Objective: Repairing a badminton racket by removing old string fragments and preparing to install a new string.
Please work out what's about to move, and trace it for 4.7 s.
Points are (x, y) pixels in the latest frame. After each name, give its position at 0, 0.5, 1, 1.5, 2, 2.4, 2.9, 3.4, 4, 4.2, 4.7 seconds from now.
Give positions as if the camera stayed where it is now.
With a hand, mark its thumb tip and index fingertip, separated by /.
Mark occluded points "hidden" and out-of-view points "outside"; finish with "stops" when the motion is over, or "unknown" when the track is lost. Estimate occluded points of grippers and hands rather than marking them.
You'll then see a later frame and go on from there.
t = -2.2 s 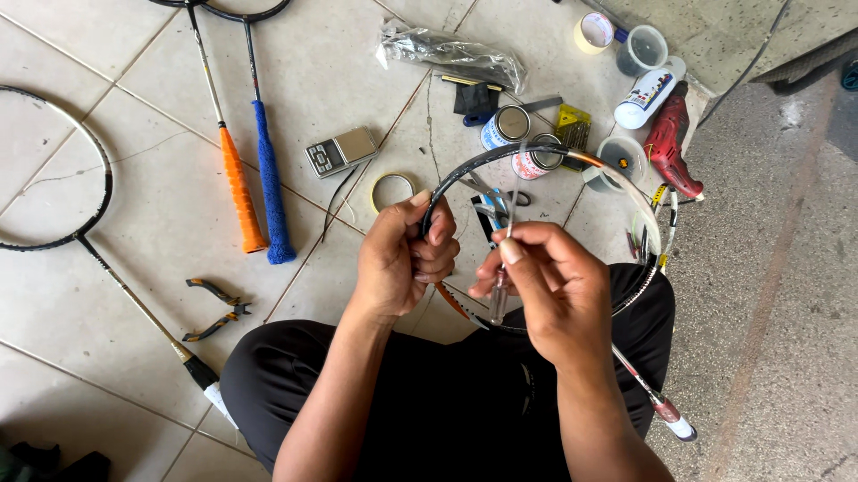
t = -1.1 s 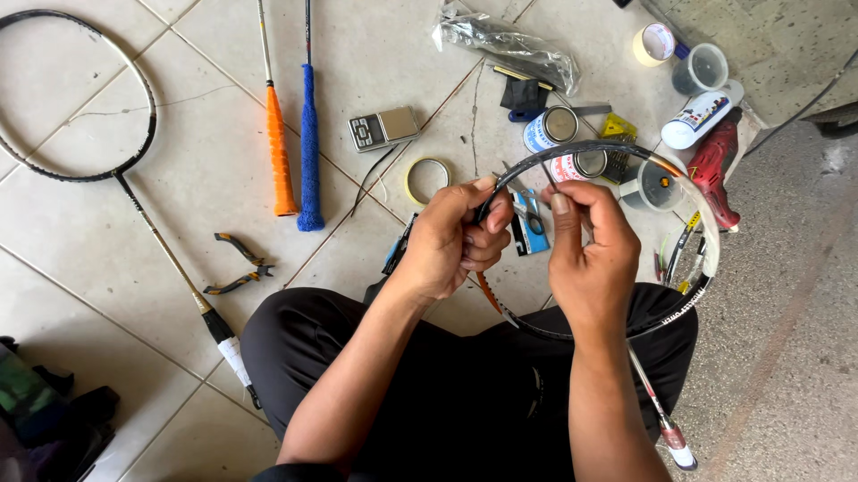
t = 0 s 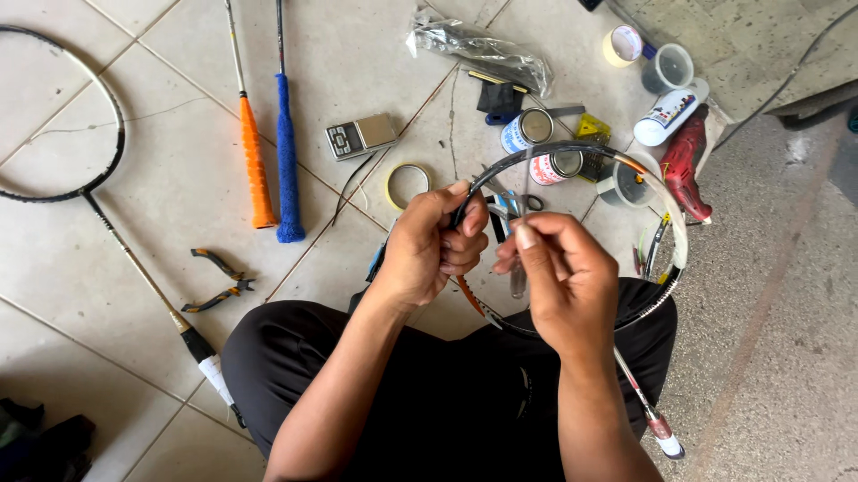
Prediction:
black, orange and white badminton racket: (568, 238) (569, 240) (527, 155) (555, 126) (545, 121) (546, 118) (536, 105) (533, 110) stops
small screwdriver: (521, 234) (532, 250) (589, 226) (653, 187) (636, 171) (623, 175) (615, 176) (618, 178) (616, 181) (594, 174) (560, 197)
left hand: (462, 187)/(471, 227) (463, 191)/(468, 225) (412, 163)/(420, 194) (480, 132)/(486, 153) (474, 129)/(485, 142) (471, 120)/(491, 135) (463, 103)/(483, 121) (475, 109)/(479, 110) (447, 114)/(430, 123) (426, 118)/(400, 121) (362, 182)/(349, 183)
right hand: (524, 230)/(514, 229) (545, 231)/(531, 228) (600, 253)/(590, 248) (657, 197)/(644, 196) (639, 184)/(625, 185) (627, 187)/(614, 187) (621, 188)/(604, 189) (629, 184)/(606, 188) (624, 181)/(605, 184) (600, 188)/(588, 188) (565, 208)/(559, 205)

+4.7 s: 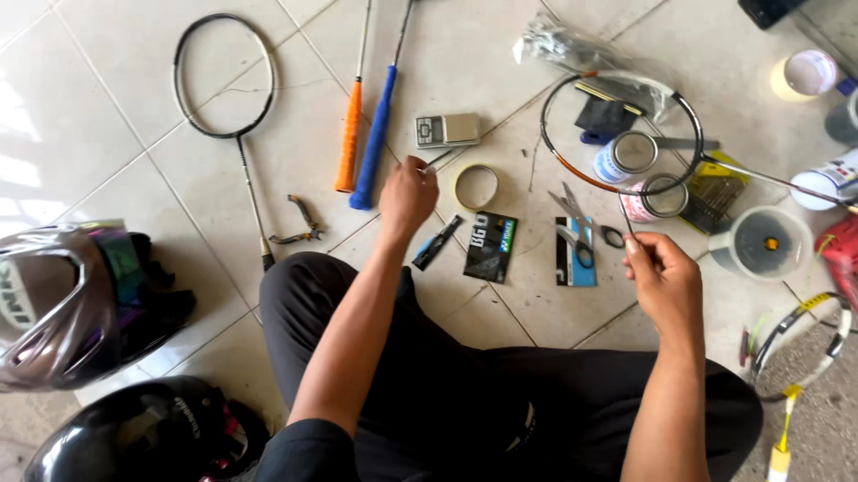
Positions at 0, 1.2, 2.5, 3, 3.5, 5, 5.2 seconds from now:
small screwdriver: (630, 230) (630, 207) (622, 204) (644, 232) (672, 267) (570, 214) (569, 224)
thin black carbon fiber strip: hidden hidden (644, 5) (593, 238) (638, 261) (552, 202) (549, 200)
clear plastic bag of strips: (590, 60) (615, 57) (609, 65) stops
left hand: (432, 170)/(422, 170) (598, 40)/(598, 38) outside/(614, 5) (538, 249)/(539, 243) (477, 272)/(483, 220) (501, 269)/(501, 273) (502, 265)/(504, 266)
right hand: (632, 244)/(628, 239) (635, 211)/(617, 213) (626, 209)/(607, 215) (626, 215)/(598, 216) (624, 267)/(604, 267) (551, 212)/(572, 225) (567, 236)/(575, 236)

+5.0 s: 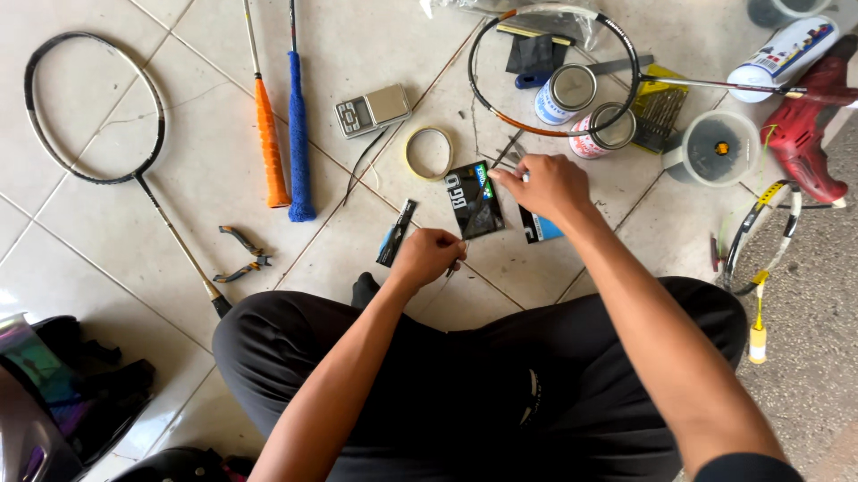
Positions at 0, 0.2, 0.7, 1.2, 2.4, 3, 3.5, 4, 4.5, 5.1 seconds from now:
small screwdriver: (517, 171) (519, 182) (528, 191) hidden hidden hidden hidden (526, 190) (503, 176) (494, 215)
black-handled scissors: (520, 155) (520, 155) (520, 155) (520, 155) (550, 171) (554, 172) (575, 152) stops
blue and black card packet: (539, 225) (539, 225) (539, 225) (539, 225) (551, 195) stops
left hand: (463, 247)/(464, 250) (463, 242)/(465, 242) (463, 231)/(463, 233) stops
right hand: (498, 174)/(522, 182) (520, 196)/(528, 192) (533, 195)/(536, 188) (517, 234)/(543, 203) (582, 193)/(582, 191) (587, 194)/(584, 186) (596, 173)/(596, 171) (526, 193)/(534, 190) (488, 177)/(507, 180) (499, 220)/(495, 210)

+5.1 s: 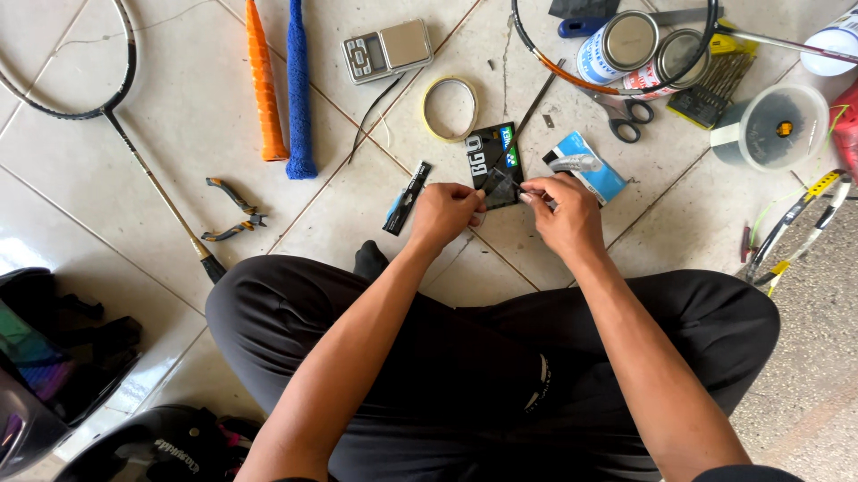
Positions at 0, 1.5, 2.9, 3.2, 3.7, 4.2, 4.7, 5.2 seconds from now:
small screwdriver: (520, 190) (514, 182) (517, 198) (514, 200) (518, 206) (517, 210) (516, 208) (516, 215)
thin black carbon fiber strip: (516, 131) (520, 128) (520, 148) (518, 152) (513, 165) (507, 172) (503, 174) (499, 186)
left hand: (480, 199)/(484, 203) (482, 198)/(484, 205) (483, 217)/(483, 223) (481, 222)/(480, 229) (481, 234)/(480, 240) (470, 240)/(467, 244) (465, 246)/(464, 252) (464, 257)/(463, 263)
right hand: (524, 196)/(522, 184) (515, 197)/(517, 186) (509, 190)/(520, 188) (509, 189)/(520, 188) (509, 190)/(519, 164) (510, 193)/(509, 158) (513, 194)/(508, 160) (510, 197)/(516, 152)

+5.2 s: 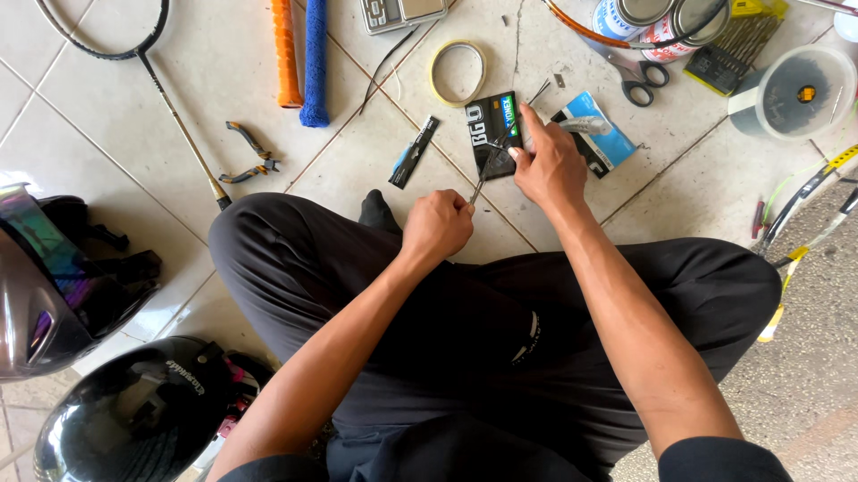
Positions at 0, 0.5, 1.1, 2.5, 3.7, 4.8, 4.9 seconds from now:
small screwdriver: (509, 150) (531, 154) (531, 154) (521, 171) (515, 174) stops
thin black carbon fiber strip: (504, 139) (504, 144) (495, 150) (491, 158) (479, 194) (475, 240) (474, 242)
left hand: (465, 209)/(464, 216) (465, 215)/(463, 220) (462, 218)/(452, 224) (447, 230)/(444, 236) (467, 256)/(462, 258) (476, 299)/(473, 303) (474, 301)/(470, 309)
right hand: (515, 152)/(523, 106) (531, 138)/(542, 122) (519, 101)/(543, 117) (538, 174)/(525, 165) (542, 180)/(524, 179) stops

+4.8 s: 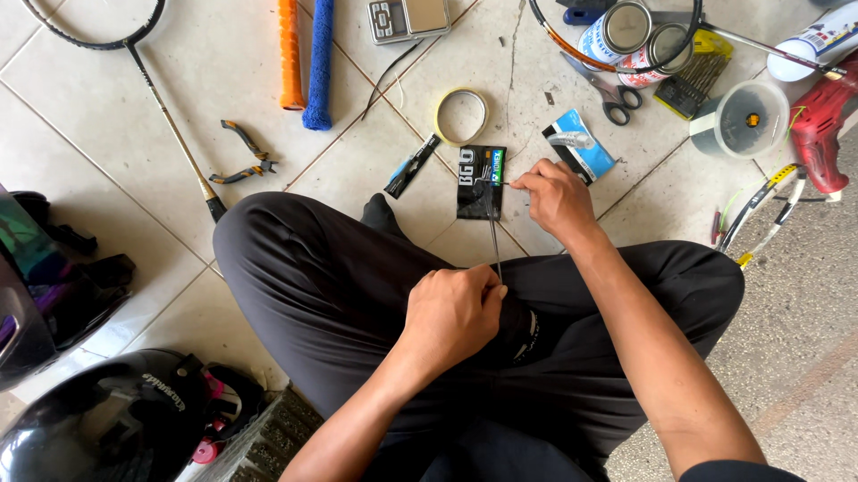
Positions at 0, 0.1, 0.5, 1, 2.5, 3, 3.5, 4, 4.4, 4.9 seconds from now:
black, orange and white badminton racket: (614, 13) (614, 13) (614, 13) (614, 13) outside outside outside outside outside outside
small screwdriver: (508, 185) (508, 186) (510, 185) (541, 191) stops
thin black carbon fiber strip: (493, 234) (494, 236) (514, 257) (558, 215) (766, 139) (817, 230) outside outside outside hidden
left hand: (496, 289)/(490, 296) (495, 291)/(489, 300) (518, 311)/(513, 319) (565, 252)/(558, 264) (567, 5)/(580, 16) outside/(690, 2) outside/(802, 80) outside outside outside
right hand: (533, 188)/(519, 190) (533, 188)/(518, 191) (537, 185)/(515, 185) (604, 246)/(614, 196) (804, 145)/(802, 157) (825, 218)/(818, 220) outside outside outside unknown

